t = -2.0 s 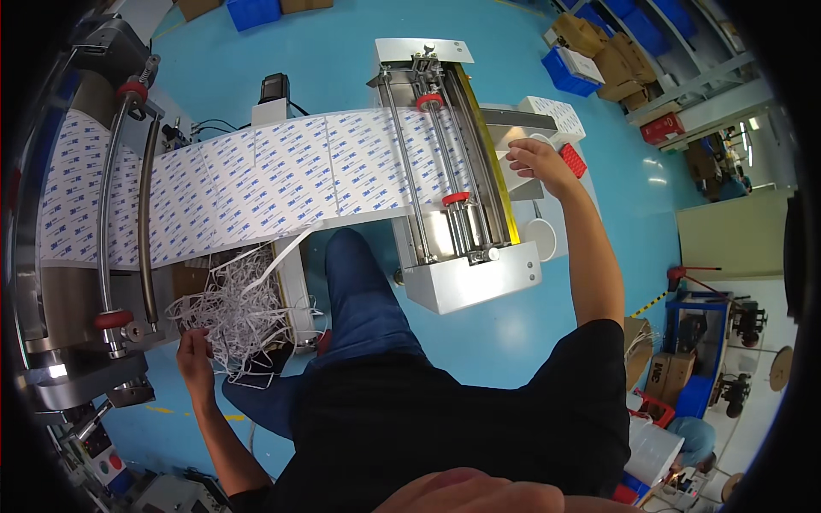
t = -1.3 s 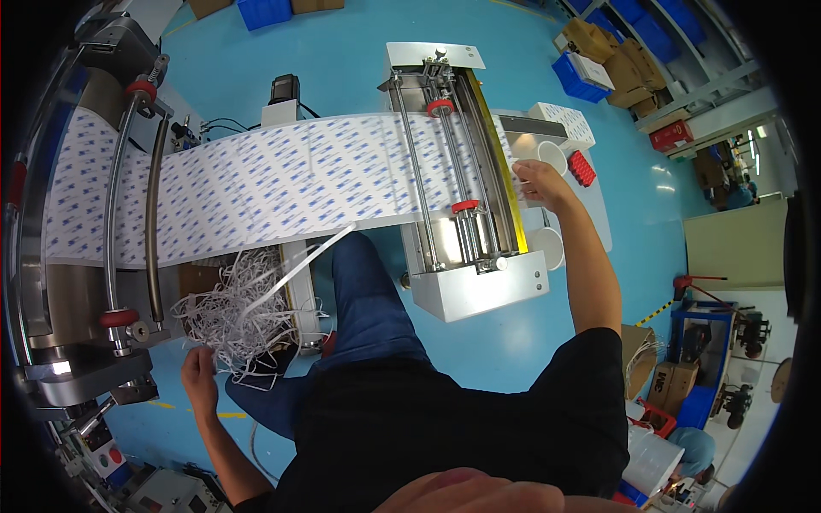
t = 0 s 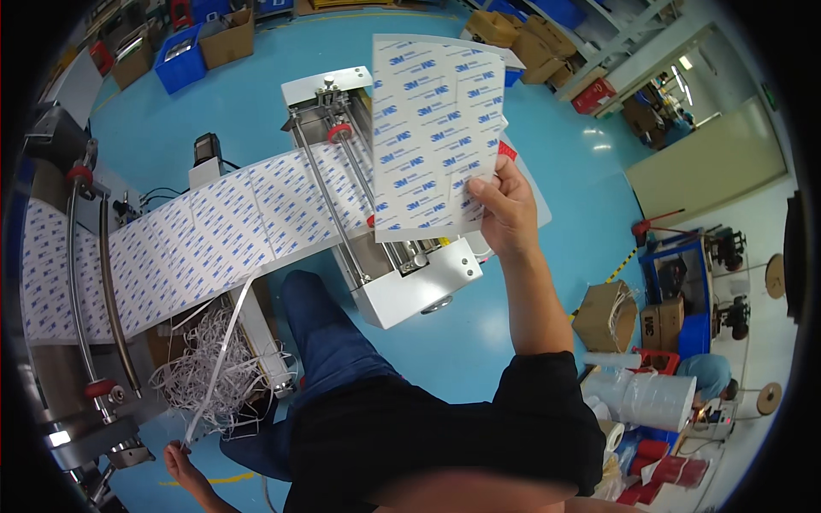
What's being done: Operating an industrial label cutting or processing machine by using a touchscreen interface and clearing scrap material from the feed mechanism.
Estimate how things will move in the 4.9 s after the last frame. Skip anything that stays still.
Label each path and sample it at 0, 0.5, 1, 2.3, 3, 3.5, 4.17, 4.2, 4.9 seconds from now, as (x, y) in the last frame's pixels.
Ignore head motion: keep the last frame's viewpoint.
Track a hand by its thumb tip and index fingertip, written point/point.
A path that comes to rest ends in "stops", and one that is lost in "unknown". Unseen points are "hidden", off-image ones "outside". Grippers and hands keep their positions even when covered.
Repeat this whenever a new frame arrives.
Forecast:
cut 3M adhesive sheet: (435, 136) (444, 115) (397, 171) hidden hidden hidden hidden hidden hidden
wide white edge trim strip: (221, 357) (195, 378) (190, 375) (186, 403) (162, 383) (144, 377) (128, 378) (125, 377) (119, 382)
thin white scrap strip: hidden hidden hidden (137, 377) (131, 353) (121, 360) (106, 363) (106, 363) (116, 355)
left hand: (170, 445)/(180, 444) (146, 481)/(151, 477) (144, 489)/(149, 486) (139, 498)/(141, 495) (117, 383)/(114, 367) (104, 382)/(114, 383) (103, 430)/(107, 429) stops
right hand: (476, 181)/(478, 163) (493, 164)/(492, 144) (429, 190)/(431, 178) (121, 403)/(121, 407) (140, 405)/(143, 411) (134, 400)/(133, 400) (141, 381)/(139, 382) (143, 378)/(141, 379) (190, 351)/(189, 351)

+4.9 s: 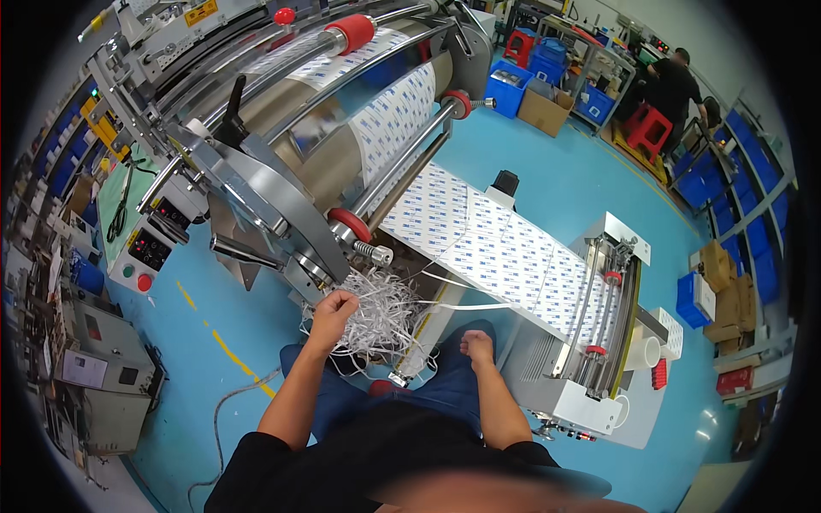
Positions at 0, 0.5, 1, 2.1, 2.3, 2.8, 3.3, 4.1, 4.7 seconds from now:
wide white edge trim strip: (443, 305) (411, 304) (404, 283) (384, 275) (363, 271) (363, 269) (373, 262) (351, 238) (348, 235)
thin white scrap strip: (430, 274) (406, 267) (394, 250) (384, 267) (360, 251) (361, 252) (367, 233) (331, 207) (329, 205)
left hand: (355, 300)/(356, 302) (300, 293)/(300, 294) (268, 274)/(273, 275) (270, 268)/(272, 273) (249, 260)/(255, 264) (287, 245)/(283, 236) (345, 226)/(347, 234) (270, 226)/(271, 230) (266, 221)/(268, 225)
right hand: (468, 332)/(466, 331) (443, 319)/(441, 319) (432, 309)/(431, 309) (384, 280)/(386, 274) (326, 244)/(326, 236) (339, 245)/(335, 249) (373, 269)/(371, 266) stops

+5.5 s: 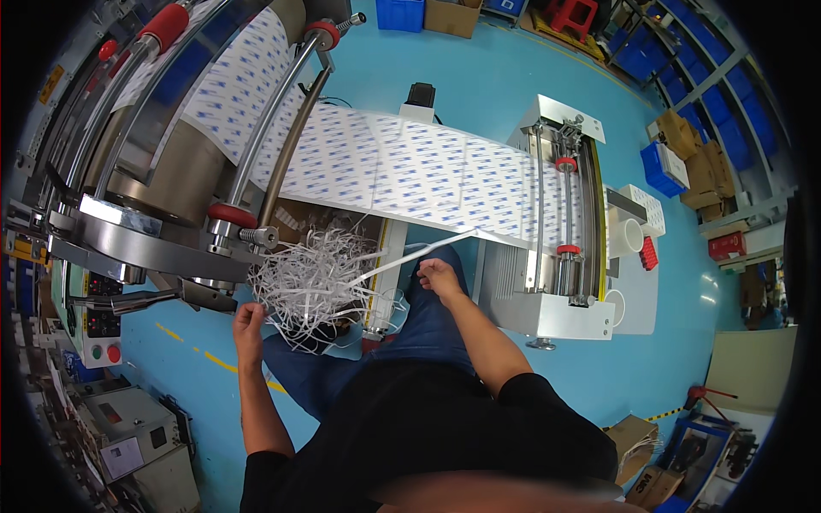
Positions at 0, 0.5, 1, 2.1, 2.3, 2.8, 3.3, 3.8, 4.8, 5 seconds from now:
wide white edge trim strip: (391, 265) (409, 279) (416, 267) (325, 227) (322, 227) (320, 231) (293, 251) (270, 257) (267, 230) (248, 215)
thin white scrap strip: (398, 250) (407, 239) (413, 252) (285, 211) (284, 211) (285, 210) (300, 232) (242, 207) (245, 206) (229, 200)
left hand: (259, 307)/(261, 310) (247, 302)/(248, 303) (384, 230)/(397, 243) (219, 274)/(227, 279) (217, 271)/(223, 277) (215, 276)/(220, 281) (192, 286)/(194, 291) (163, 280)/(169, 285) (211, 209)/(216, 217) (183, 222)/(186, 227)
right hand: (422, 267)/(420, 266) (406, 262)/(405, 259) (410, 268)/(409, 264) unknown

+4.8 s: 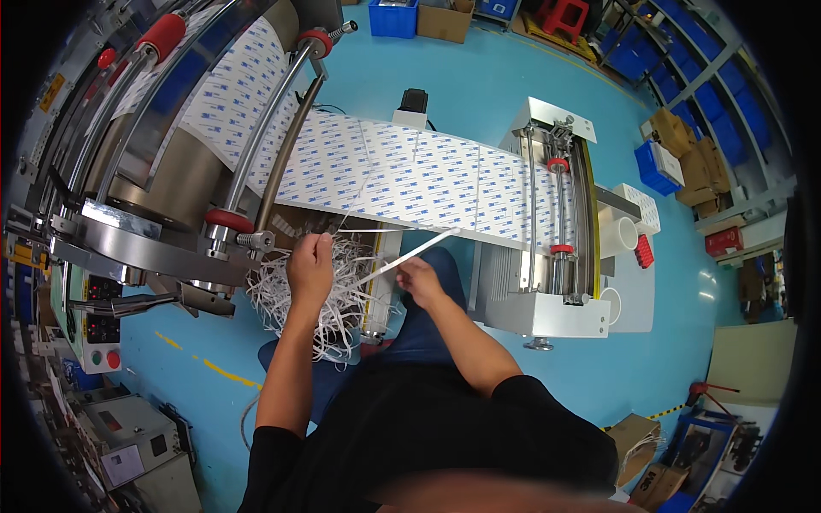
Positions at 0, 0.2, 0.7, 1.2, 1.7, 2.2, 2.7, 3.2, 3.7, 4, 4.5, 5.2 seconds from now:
wide white edge trim strip: (398, 262) (372, 245) (355, 234) (350, 236) (339, 238) (304, 258) (303, 264) (300, 264) (259, 258) (268, 267) (234, 262) (220, 237)
thin white scrap strip: (349, 231) (326, 224) (300, 220) (302, 221) (300, 224) (271, 210) (256, 209) (255, 210) (211, 207) (225, 202) (221, 210) (211, 207)
left hand: (324, 237)/(325, 245) (280, 251)/(279, 256) (239, 274)/(244, 275) (239, 274)/(246, 284) (228, 281)/(230, 290) (191, 295)/(193, 300) (188, 301)/(192, 306) (182, 305)/(188, 309) (143, 300)/(147, 304) (146, 292)/(150, 292) (207, 226)/(213, 224) (163, 234)/(170, 242)
right hand: (402, 264)/(398, 261) (389, 258)/(384, 257) (313, 249)/(309, 245) (356, 254)/(352, 251) (379, 260)/(376, 257) (270, 241)/(269, 228) (247, 227)/(243, 224) (243, 230)/(239, 226) (198, 228)/(196, 214) (203, 233)/(198, 230) (206, 247)/(203, 242) (232, 237)/(231, 237)

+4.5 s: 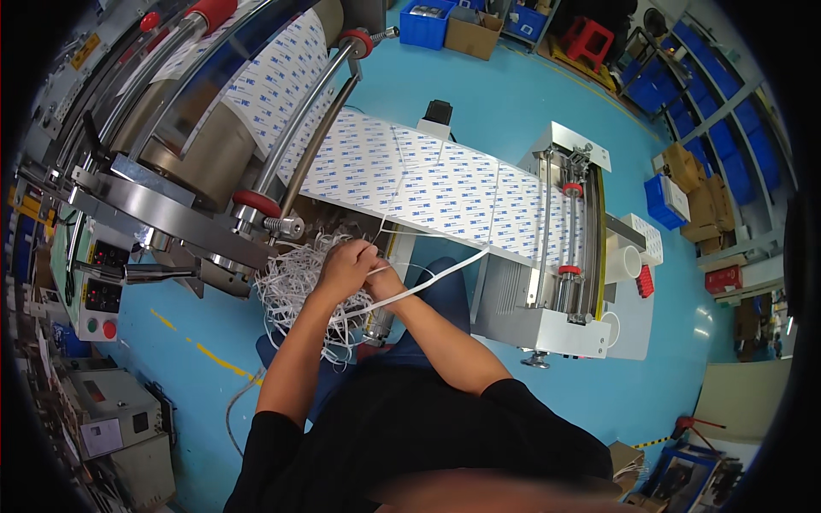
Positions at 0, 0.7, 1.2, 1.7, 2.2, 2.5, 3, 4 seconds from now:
wide white edge trim strip: (404, 294) (382, 263) (370, 243) (348, 263) (324, 256) (347, 265) (341, 259) (333, 256)
thin white scrap strip: (381, 232) (352, 222) (325, 225) (298, 229) (285, 226) (314, 240) (333, 206) (305, 206)
left hand: (371, 250)/(369, 247) (292, 247)/(297, 256) (243, 265)/(249, 267) (258, 254)/(267, 258) (247, 255)/(257, 260) (247, 276)/(253, 277) (206, 287)/(214, 296) (194, 284)/(201, 293)
right hand: (352, 269)/(344, 262) (366, 256)/(361, 255) (383, 246)/(380, 248) (395, 258)/(394, 257) (397, 254)/(396, 253) (402, 261)/(401, 263) (380, 255)/(379, 253) (277, 225)/(275, 224)

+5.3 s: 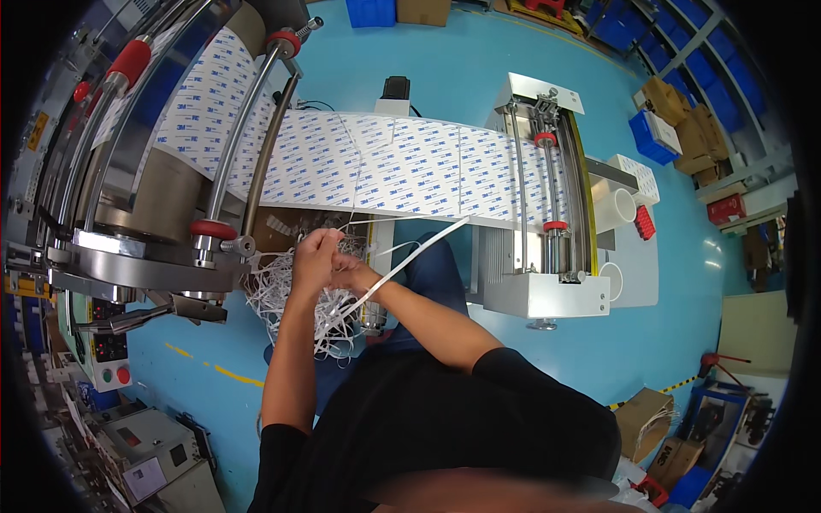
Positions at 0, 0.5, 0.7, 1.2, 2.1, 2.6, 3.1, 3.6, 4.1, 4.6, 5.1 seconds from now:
wide white edge trim strip: (398, 268) (361, 243) (364, 245) (358, 243) (326, 257) (313, 246) (266, 257) (272, 253) (281, 248) (272, 257) (259, 226)
thin white scrap strip: (353, 224) (297, 218) (309, 219) (317, 218) (298, 233) (220, 202) (220, 202) (220, 202) (221, 194) (200, 206) (204, 212)
left hand: (337, 232)/(347, 242) (251, 253)/(252, 252) (243, 262)/(248, 262) (245, 268)/(246, 270) (196, 283)/(202, 286) (190, 269)/(193, 262) (185, 274)/(196, 277) (210, 270)/(205, 264) (243, 204)/(251, 209) (202, 231)/(203, 242) (169, 254)/(173, 265)
right hand: (324, 283)/(315, 268) (343, 249)/(343, 247) (359, 244)/(356, 241) (366, 247)/(365, 246) (335, 235)/(335, 220) (283, 264)/(274, 272) (234, 329)/(236, 329) (232, 311)/(232, 310) (227, 297)/(226, 297) (227, 308)/(222, 307) (259, 293)/(255, 273)

